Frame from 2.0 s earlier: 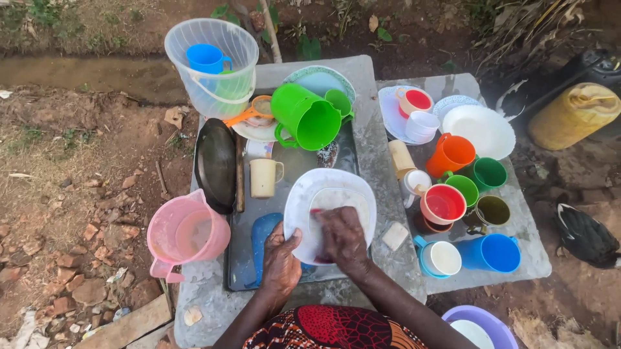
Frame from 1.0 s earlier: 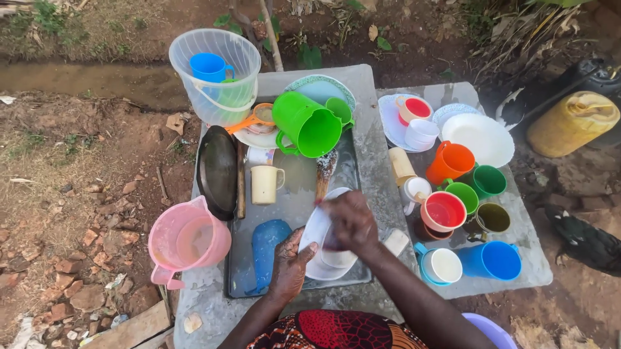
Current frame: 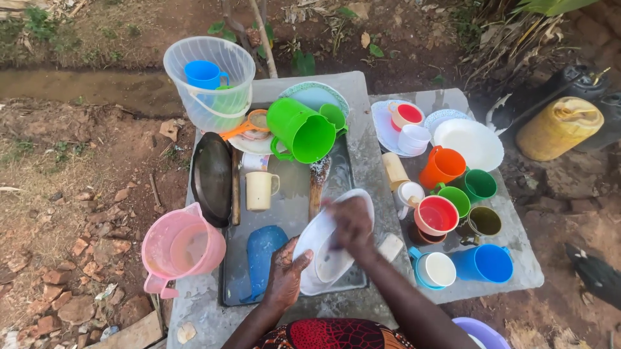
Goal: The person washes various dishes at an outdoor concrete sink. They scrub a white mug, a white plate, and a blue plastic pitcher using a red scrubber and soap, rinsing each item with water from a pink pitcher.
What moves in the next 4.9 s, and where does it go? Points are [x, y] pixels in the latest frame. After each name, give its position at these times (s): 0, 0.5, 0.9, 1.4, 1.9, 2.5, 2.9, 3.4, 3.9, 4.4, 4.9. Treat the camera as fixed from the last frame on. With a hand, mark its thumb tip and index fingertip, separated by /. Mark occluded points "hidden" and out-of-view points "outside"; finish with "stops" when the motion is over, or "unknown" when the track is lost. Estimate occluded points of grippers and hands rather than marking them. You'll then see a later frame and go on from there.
white oval plate with patterned rim: [332, 241] [333, 235] [332, 220] [334, 238] [292, 252] [296, 259] [297, 249] [294, 236] [292, 241] [296, 255] [302, 248]
red scrubbing pad: [337, 241] [321, 241] [369, 221] [358, 223] [348, 225] [327, 233] [299, 213] [271, 244] [291, 247] [281, 245] [269, 243]
left hand: [312, 253]/[314, 236] [311, 252]/[315, 236] [296, 253]/[300, 233] [291, 261]/[275, 241] [278, 263]/[249, 266] [274, 260]/[254, 257] [271, 250]/[261, 243] [259, 247]/[248, 240] [262, 250]/[253, 243] [268, 258]/[255, 251] [273, 241]/[258, 237]
right hand: [336, 215]/[329, 212] [330, 226]/[323, 221] [390, 180]/[383, 183] [396, 174]/[390, 182] [336, 192]/[345, 193] [319, 219]/[321, 201] [300, 232]/[296, 218] [283, 263]/[272, 251] [300, 258]/[290, 248] [318, 221]/[309, 214] [285, 252]/[273, 233]

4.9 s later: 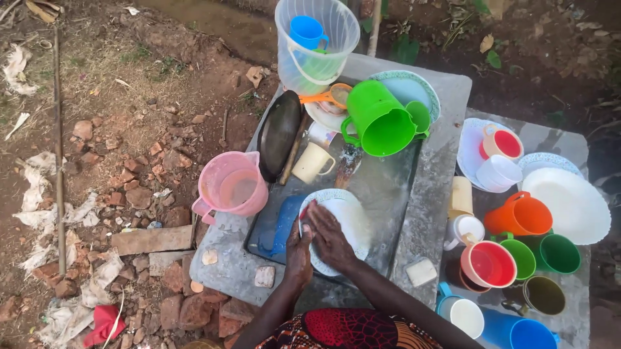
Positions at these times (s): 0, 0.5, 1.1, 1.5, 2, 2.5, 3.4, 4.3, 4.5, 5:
white oval plate with patterned rim: [335, 231] [334, 225] [345, 233] [347, 229] [347, 240] [332, 219] [325, 214] [317, 218] [330, 219] [341, 219]
red scrubbing pad: [307, 212] hidden hidden hidden hidden [314, 216] [337, 209] [371, 205] hidden hidden
left hand: [311, 213]/[299, 203] [310, 236]/[307, 215] [331, 240]/[322, 217] [331, 239]/[322, 214] [326, 254]/[324, 225] [306, 219]/[317, 213] [295, 217]/[304, 202] [292, 220]/[290, 211] [301, 216]/[306, 205] [288, 209]/[308, 201]
right hand: [318, 227]/[314, 205] [361, 176]/[352, 177] [344, 175]/[342, 175] [346, 175]/[343, 178] [359, 174]/[359, 177] [320, 222]/[320, 203] [336, 220]/[330, 214] [379, 183]/[377, 180] [333, 212]/[330, 212] [357, 246]/[352, 235]

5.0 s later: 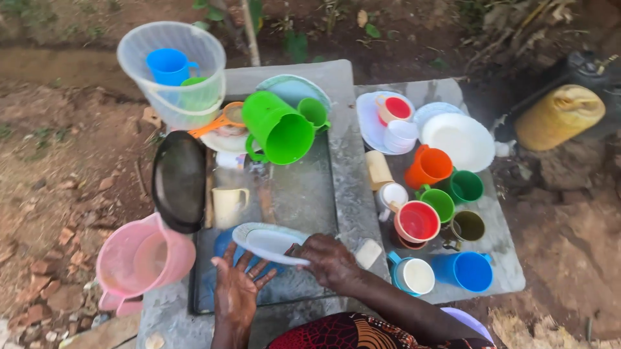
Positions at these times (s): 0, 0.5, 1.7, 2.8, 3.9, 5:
white oval plate with patterned rim: [275, 243] [457, 104] [447, 139] [450, 144] stops
red scrubbing pad: hidden hidden hidden hidden [304, 275] [329, 281]
left hand: [216, 259]/[239, 238] [260, 271]/[263, 264] [267, 279]/[268, 274] [311, 274]/[305, 257] [289, 256]/[297, 258] [321, 260]/[330, 258]
right hand: [299, 264]/[289, 256] [468, 134]/[471, 122] [456, 121]/[462, 125] [320, 248]/[306, 223] [373, 265]/[354, 248] [331, 248]/[323, 243]

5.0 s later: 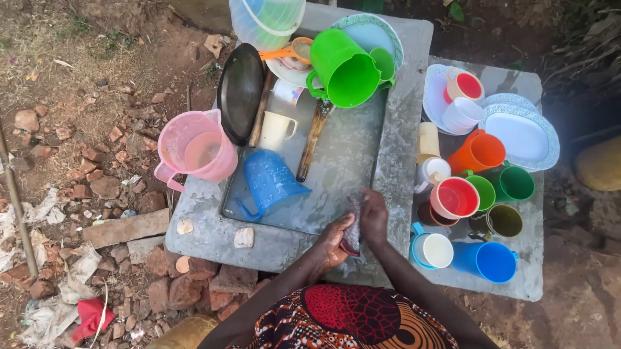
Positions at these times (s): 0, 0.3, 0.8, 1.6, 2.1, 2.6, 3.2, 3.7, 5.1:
red scrubbing pad: [351, 231] [349, 231] [341, 214] [291, 203] [294, 191] [297, 177] hidden hidden hidden
blue plastic pitcher: [271, 182] [271, 182] [271, 182] [272, 180] [274, 182] [298, 177] [332, 176] [345, 182] [333, 178]
left hand: [350, 210]/[358, 211] [349, 211]/[357, 211] [334, 208]/[336, 202] [276, 219]/[274, 178] [282, 220]/[283, 203] [257, 197]/[248, 164] [324, 182]/[307, 158] [334, 191]/[299, 170] [318, 184]/[291, 169]
right hand: [364, 200]/[357, 193] [357, 200]/[349, 194] [353, 218]/[369, 200] [290, 186]/[290, 187] [292, 179]/[291, 176] [330, 170]/[312, 169] [340, 183]/[327, 169] [339, 195]/[326, 187] [323, 210]/[324, 211]

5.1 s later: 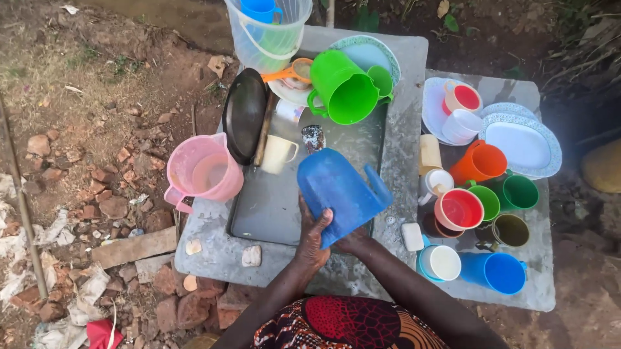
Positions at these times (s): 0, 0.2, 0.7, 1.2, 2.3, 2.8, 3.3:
blue plastic pitcher: [338, 194] [328, 191] [323, 185] [333, 178] [307, 174] [313, 194] [325, 210]
left hand: [324, 201]/[297, 186] [310, 196]/[290, 183] [301, 201]/[303, 188] [324, 193]/[296, 175] [291, 184]/[290, 178] [335, 218]/[337, 215] [340, 245]/[349, 225]
right hand: [329, 226]/[330, 226] [322, 238]/[319, 248] [323, 224]/[317, 222] [328, 229]/[326, 216] [354, 206]/[353, 203] [340, 188]/[335, 174] [338, 188]/[339, 174]

